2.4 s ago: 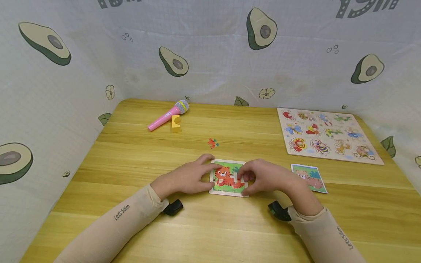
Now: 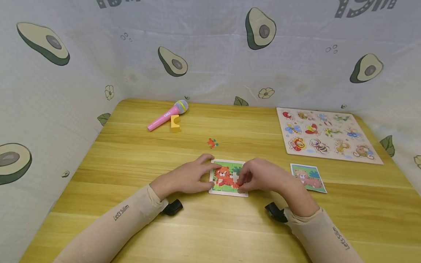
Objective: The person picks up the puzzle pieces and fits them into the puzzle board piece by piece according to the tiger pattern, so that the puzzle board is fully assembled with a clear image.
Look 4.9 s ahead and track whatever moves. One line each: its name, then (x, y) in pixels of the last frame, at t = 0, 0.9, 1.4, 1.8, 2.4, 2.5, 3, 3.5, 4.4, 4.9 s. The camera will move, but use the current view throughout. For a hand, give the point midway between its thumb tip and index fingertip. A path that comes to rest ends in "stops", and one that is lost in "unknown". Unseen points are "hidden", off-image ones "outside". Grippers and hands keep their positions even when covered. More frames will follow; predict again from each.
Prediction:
orange and green tiger jigsaw piece: (212, 142) (212, 142) (212, 142) (212, 142) (212, 142) (212, 143) (212, 145) (212, 146) (217, 150) (231, 172)
left hand: (226, 176) (226, 179) (225, 177) (220, 164) (217, 141) (218, 141) (219, 144) (220, 145) (223, 152) (239, 175)
right hand: (247, 190) (248, 182) (248, 184) (246, 178) stops

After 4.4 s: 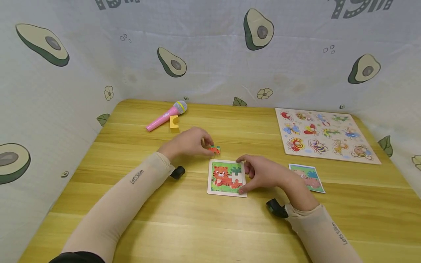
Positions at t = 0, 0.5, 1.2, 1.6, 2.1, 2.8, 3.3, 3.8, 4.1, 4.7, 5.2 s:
orange and green tiger jigsaw piece: (215, 150) (229, 172) (235, 177) stops
left hand: (221, 152) (237, 174) (243, 182) (244, 178) (243, 179) (243, 179) (243, 180) (233, 174) (227, 173) stops

